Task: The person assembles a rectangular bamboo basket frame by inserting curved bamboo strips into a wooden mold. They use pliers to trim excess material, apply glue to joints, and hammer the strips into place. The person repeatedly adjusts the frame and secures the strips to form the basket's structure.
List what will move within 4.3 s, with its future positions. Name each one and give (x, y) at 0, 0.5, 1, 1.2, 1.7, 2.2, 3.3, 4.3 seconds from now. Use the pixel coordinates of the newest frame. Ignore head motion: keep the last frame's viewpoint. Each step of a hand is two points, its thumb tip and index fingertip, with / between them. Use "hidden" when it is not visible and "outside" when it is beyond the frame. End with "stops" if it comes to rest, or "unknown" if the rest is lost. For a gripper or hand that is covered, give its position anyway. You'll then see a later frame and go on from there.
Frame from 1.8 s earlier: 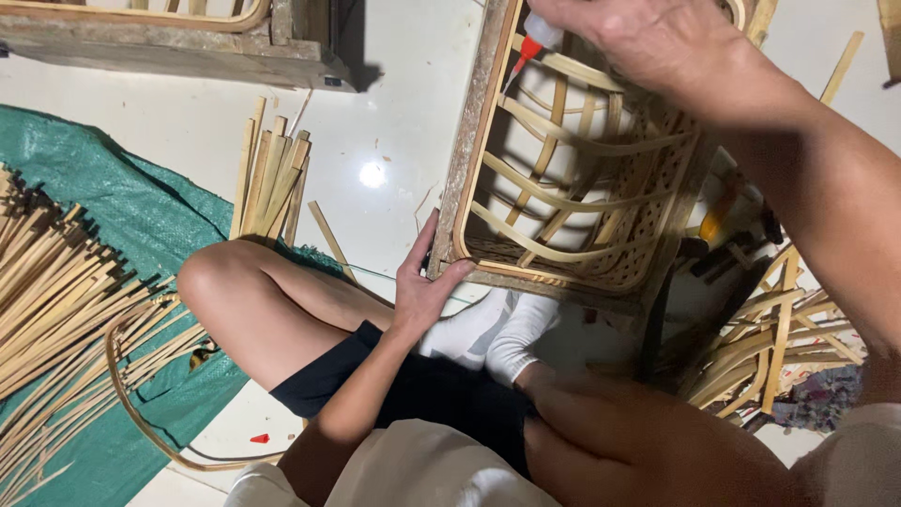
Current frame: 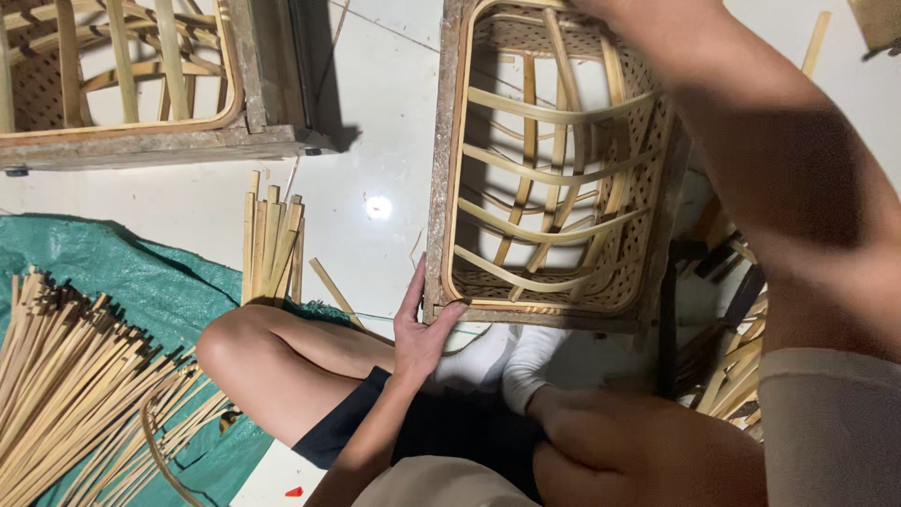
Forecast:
small glue bottle with red nozzle: hidden (586, 2) outside (621, 2) (655, 2) (691, 10) (703, 111) (687, 172)
left hand: (463, 304)/(425, 255) (464, 304)/(426, 255) (463, 302)/(427, 254) (461, 302)/(427, 254) (459, 302)/(424, 256) (453, 301)/(419, 258) (449, 293)/(418, 253) (453, 288)/(423, 247)

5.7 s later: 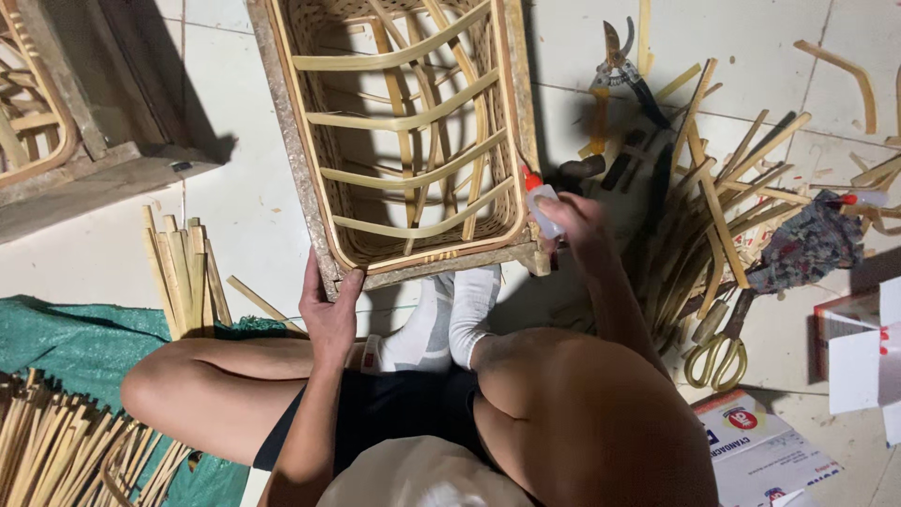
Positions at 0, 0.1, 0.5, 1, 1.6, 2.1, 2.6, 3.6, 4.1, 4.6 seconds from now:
small glue bottle with red nozzle: (543, 207) (543, 204) (552, 247) (582, 268) (554, 250) (514, 259) (495, 261) (461, 260) (455, 258) (419, 181)
wooden mold holding a bamboo basket: (404, 124) (402, 124) (408, 128) (433, 121) (414, 140) stops
left hand: (359, 270)/(320, 241) (358, 270)/(319, 241) (343, 264)/(318, 239) (323, 232)/(314, 211) (419, 290)/(420, 286) (416, 262)/(422, 262) (416, 263)/(422, 264) (409, 262)/(416, 264) (405, 260)/(413, 261) (382, 254)/(402, 261)
right hand: (547, 201)/(534, 214) (545, 196)/(534, 211) (559, 244)/(545, 258) (572, 286)/(588, 256) (557, 264)/(560, 234) (521, 275)/(518, 243) (508, 285)/(499, 248) (478, 278)/(462, 245) (471, 277)/(457, 242) (441, 195)/(417, 162)

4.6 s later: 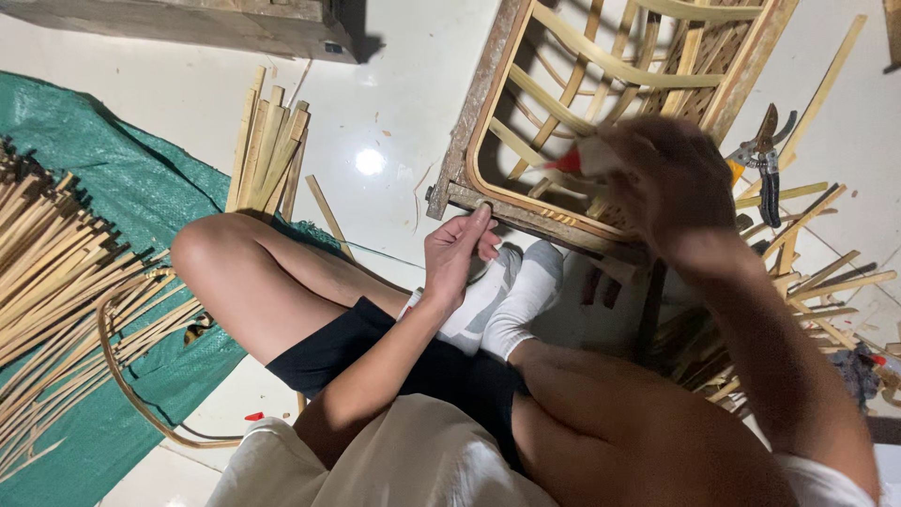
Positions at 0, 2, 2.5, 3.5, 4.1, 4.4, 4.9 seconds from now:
small glue bottle with red nozzle: (590, 156) hidden outside outside outside outside outside
left hand: (484, 212)/(495, 227) (468, 204)/(480, 224) (467, 206)/(477, 226) (464, 204)/(475, 224) (465, 200)/(477, 222) (463, 201)/(475, 219) (459, 198)/(472, 216)

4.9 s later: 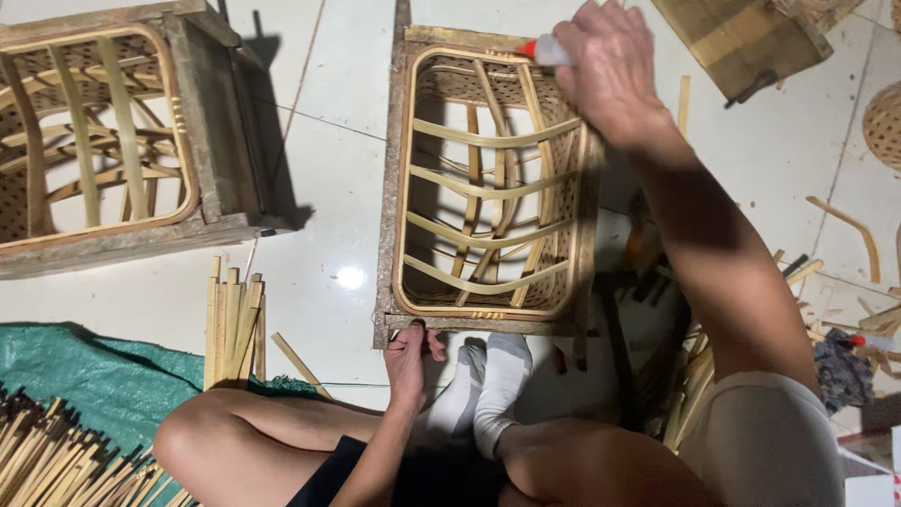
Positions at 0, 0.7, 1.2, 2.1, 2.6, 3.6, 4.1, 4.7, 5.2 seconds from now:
small glue bottle with red nozzle: (549, 51) (606, 61) (663, 94) hidden hidden (623, 122) stops
wooden mold holding a bamboo basket: (489, 186) (489, 186) (489, 186) (489, 186) (489, 186) (489, 186) (520, 123) (521, 136) (513, 112)
left hand: (417, 325)/(433, 335) (412, 325)/(431, 336) (411, 323)/(431, 337) (290, 316)/(284, 319) (128, 460)/(126, 457) (285, 309)/(255, 289) (435, 208)/(414, 179) (423, 209)/(407, 182) (427, 207)/(404, 177)
right hand: (571, 61)/(565, 37) (622, 73)/(617, 49) (647, 112)/(659, 98) (619, 195)/(630, 178) (632, 225)/(637, 210) (599, 276)/(608, 257) (571, 282)/(599, 245) (570, 275)/(599, 244) (610, 290)/(623, 271)

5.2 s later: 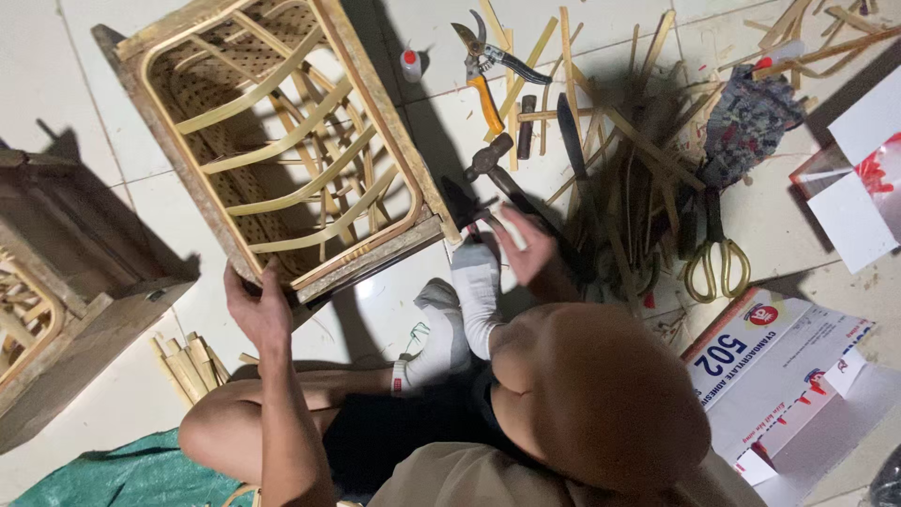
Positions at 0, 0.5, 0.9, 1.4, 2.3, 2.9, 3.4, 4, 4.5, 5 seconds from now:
wooden mold holding a bamboo basket: (279, 144) (295, 157) (303, 146) (345, 289) stops
bent bamboo rim hoop: outside outside outside outside outside (254, 485) (275, 274) (275, 336) (292, 336) (295, 398)
dark-bladed knife: (572, 141) (572, 141) (572, 141) (572, 141) (572, 141) (572, 141) (594, 155) (478, 401) (442, 415) (458, 468)
left hand: (272, 264)/(241, 251) (284, 254)/(263, 240) (290, 240)/(261, 230) (220, 386)/(211, 377) outside outside/(122, 506) (168, 334)/(190, 317) (127, 363)/(148, 333) (400, 417)/(395, 397) (413, 488)/(401, 442)
right hand: (497, 230)/(500, 206) (677, 223)/(683, 201) (747, 216)/(738, 189) (438, 295)/(431, 289) (507, 374)/(493, 375) (596, 207)/(587, 199) (585, 147)/(598, 138) (468, 377)/(451, 365) (417, 394)/(399, 388) (457, 454)/(433, 430)

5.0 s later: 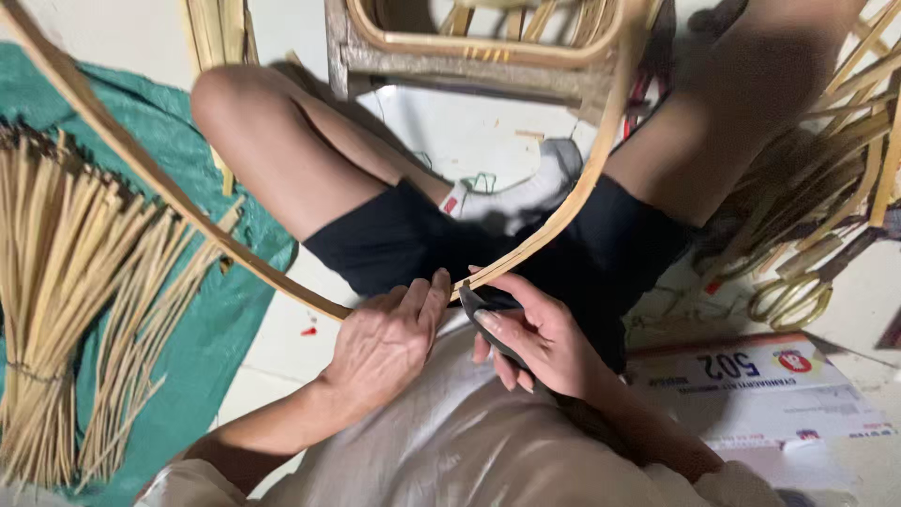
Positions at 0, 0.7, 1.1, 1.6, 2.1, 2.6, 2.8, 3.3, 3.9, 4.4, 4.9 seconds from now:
bent bamboo rim hoop: (352, 148) (364, 205) (370, 192) (423, 132) (375, 132) (383, 129) (412, 144) (400, 190) (392, 136) (469, 16) (194, 114)
dark-bladed knife: (493, 331) (516, 358) (520, 355) (522, 322) (531, 308) (508, 310) (502, 326) (508, 379) (537, 362) hidden hidden
left hand: (422, 316)/(433, 266) (380, 377)/(404, 317) (370, 364)/(395, 312) (459, 302)/(474, 260) (469, 303)/(472, 249) (457, 289)/(456, 242) (458, 299)/(464, 269) (415, 372)/(447, 320) (419, 302)/(450, 253) (452, 235)/(480, 188) (337, 268)/(340, 243)
right hand: (493, 316)/(473, 275) (515, 336)/(489, 331) (516, 329)/(488, 316) (517, 307)/(499, 264) (520, 286)/(502, 247) (495, 282)/(475, 245) (497, 310)/(475, 265) (507, 360)/(480, 332) (542, 345)/(514, 314) (733, 182)/(745, 172) (636, 119)/(638, 105)

